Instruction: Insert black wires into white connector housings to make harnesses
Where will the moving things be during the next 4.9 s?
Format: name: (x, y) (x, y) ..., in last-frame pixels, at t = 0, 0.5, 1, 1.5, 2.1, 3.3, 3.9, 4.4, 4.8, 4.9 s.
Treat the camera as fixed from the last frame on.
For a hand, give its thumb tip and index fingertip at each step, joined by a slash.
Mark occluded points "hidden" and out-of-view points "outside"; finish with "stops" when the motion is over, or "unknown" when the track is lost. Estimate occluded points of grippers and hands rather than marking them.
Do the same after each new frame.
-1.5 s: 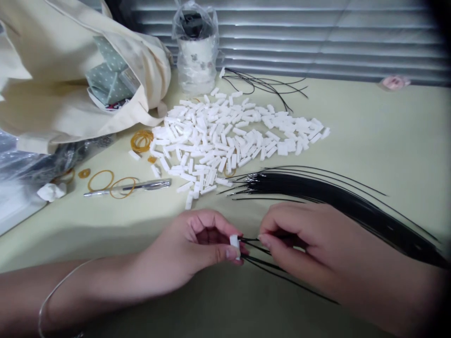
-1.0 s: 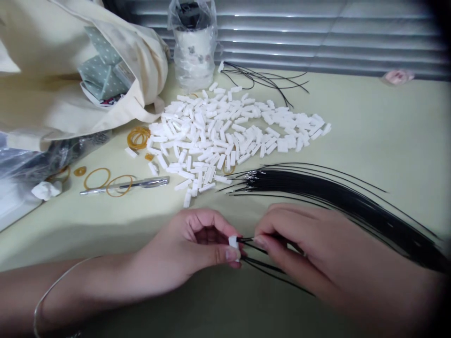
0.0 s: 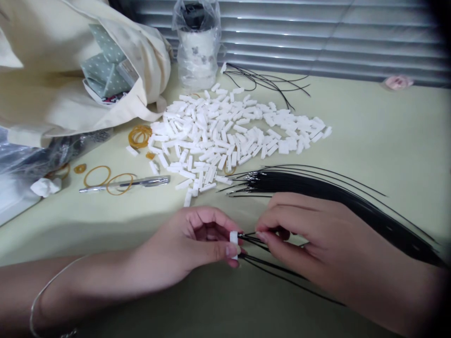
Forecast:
white connector housing with black wires: (234, 244) (235, 252) (235, 245) (233, 239) (233, 239) (232, 241) (230, 231) (230, 233) (231, 236) (232, 237)
black wire with metal terminal: (252, 233) (246, 243) (274, 232) hidden hidden hidden hidden hidden hidden hidden
black wire with metal terminal: hidden hidden (264, 188) (258, 232) (256, 230) hidden hidden hidden hidden hidden
black wire with metal terminal: hidden hidden hidden hidden hidden (263, 187) (254, 242) (247, 244) hidden hidden
left hand: (242, 250)/(240, 239) (245, 255)/(242, 245) (242, 249)/(237, 235) (243, 242)/(229, 231) (243, 240)/(227, 230) (244, 246)/(228, 233) (238, 233)/(228, 225) (239, 235)/(227, 227) (240, 238)/(228, 232) (241, 236)/(229, 231)
right hand: (264, 230)/(262, 245) (253, 232)/(255, 246) (271, 193)/(270, 200) (273, 229)/(273, 244) (273, 233)/(270, 246) (270, 184)/(270, 189) (266, 234)/(269, 252) (267, 244)/(261, 259) (269, 192)/(269, 195) (267, 191)/(268, 196)

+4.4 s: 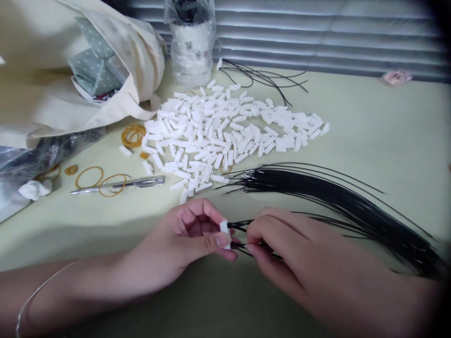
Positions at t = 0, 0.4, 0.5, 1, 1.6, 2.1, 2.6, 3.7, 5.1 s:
black wire with metal terminal: hidden hidden (255, 192) (261, 242) (241, 244) hidden hidden hidden hidden
black wire with metal terminal: hidden hidden hidden hidden hidden (254, 193) hidden (239, 245) hidden
right hand: (263, 245)/(258, 261) (265, 191)/(265, 195) (264, 190)/(265, 195) (274, 226)/(272, 243) (262, 245)/(253, 260) (266, 197)/(260, 200) unknown

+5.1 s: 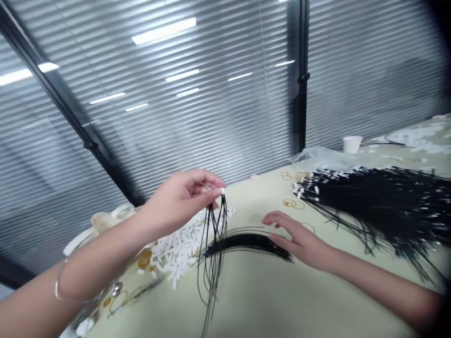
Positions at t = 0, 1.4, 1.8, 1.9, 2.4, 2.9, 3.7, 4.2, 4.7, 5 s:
white connector housing: hidden hidden hidden hidden (224, 213) (191, 291) (188, 294) (193, 302) (189, 305) (188, 308)
bundle of black wires: (248, 241) (248, 241) (248, 241) (248, 241) (248, 241) (248, 241) (246, 258) (241, 256) stops
black wire with metal terminal: hidden hidden hidden hidden hidden hidden hidden (210, 269) (202, 297) (200, 297)
left hand: (226, 189)/(225, 189) (177, 250)/(183, 247) (188, 283)/(181, 327) (192, 287)/(185, 326) (181, 288)/(188, 311) (191, 288)/(197, 295) (193, 290)/(197, 299) (196, 303)/(201, 292) (194, 309)/(189, 305) (194, 313)/(186, 308)

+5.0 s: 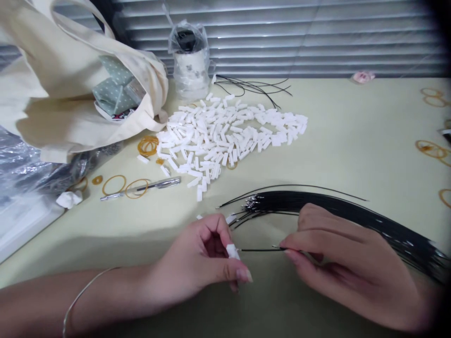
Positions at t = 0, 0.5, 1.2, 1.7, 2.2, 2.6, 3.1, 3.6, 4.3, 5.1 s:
white connector housing: (233, 253) (234, 253) (235, 258) (236, 260) (235, 258) (237, 259) (236, 259) (236, 259) (236, 262) (244, 254)
black wire with metal terminal: (262, 250) (262, 252) (259, 258) (261, 258) (247, 257) (248, 260) (247, 261) hidden hidden (275, 256)
black wire with metal terminal: (279, 247) (278, 250) (272, 254) (278, 246) (249, 253) (250, 256) (249, 256) (244, 255) (243, 259) (275, 250)
left hand: (251, 273)/(225, 248) (254, 273)/(228, 250) (263, 286)/(230, 258) (263, 287)/(230, 258) (265, 292)/(230, 258) (266, 293)/(232, 258) (264, 292)/(229, 258) (265, 288)/(231, 258) (265, 287)/(234, 264) (257, 267)/(249, 256)
right hand: (290, 250)/(280, 253) (289, 252)/(280, 257) (289, 257)/(277, 258) (294, 251)/(278, 248) (262, 252)/(259, 270) (261, 255)/(276, 280) (261, 258)/(270, 279) (255, 257)/(257, 276) (255, 261)/(262, 283) (273, 213)/(269, 219)

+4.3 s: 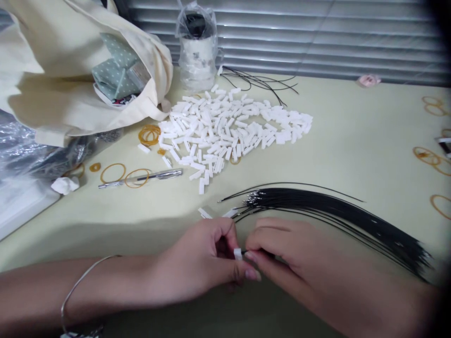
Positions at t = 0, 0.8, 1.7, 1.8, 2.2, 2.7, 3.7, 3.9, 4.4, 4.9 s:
white connector housing: (237, 254) (246, 247) (244, 242) (244, 241) (244, 240) (242, 241) (243, 253) (243, 253) (246, 264) (249, 244)
black wire with metal terminal: hidden (277, 250) (277, 230) (276, 230) hidden hidden hidden hidden hidden hidden
black wire with metal terminal: (245, 252) (277, 245) (277, 226) (276, 225) hidden hidden hidden hidden hidden hidden
black wire with metal terminal: hidden (265, 206) (335, 233) (350, 239) (271, 252) (262, 239) (256, 249) (254, 250) (275, 256) hidden
black wire with metal terminal: hidden hidden hidden hidden hidden hidden hidden hidden (248, 216) (276, 226)
left hand: (266, 279)/(235, 257) (260, 260)/(251, 249) (258, 250)/(241, 240) (256, 248)/(242, 239) (255, 247)/(242, 235) (255, 249)/(242, 241) (266, 270)/(244, 259) (265, 270)/(242, 258) (263, 278)/(246, 267) (258, 247)/(256, 244)
right hand: (256, 254)/(263, 275) (277, 209)/(272, 214) unknown

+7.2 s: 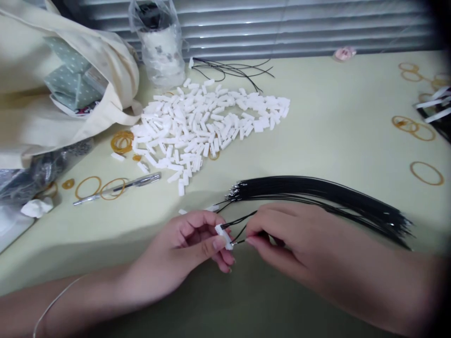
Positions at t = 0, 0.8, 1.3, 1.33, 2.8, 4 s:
white connector housing: (224, 238) (225, 240) (224, 241) (223, 242) (231, 260) (212, 229)
black wire with metal terminal: (242, 241) (237, 247) (235, 247) (234, 248) (265, 264) hidden
black wire with metal terminal: hidden hidden hidden hidden (239, 201) (258, 249)
left hand: (231, 235)/(229, 235) (233, 240)/(228, 237) (233, 241)/(229, 239) (233, 241)/(229, 239) (234, 266)/(232, 261) (218, 232)/(225, 226)
right hand: (257, 238)/(253, 250) (257, 245)/(249, 259) (249, 243)/(249, 259) (247, 243)/(248, 259) (247, 205)/(245, 210) (271, 237)/(268, 252)

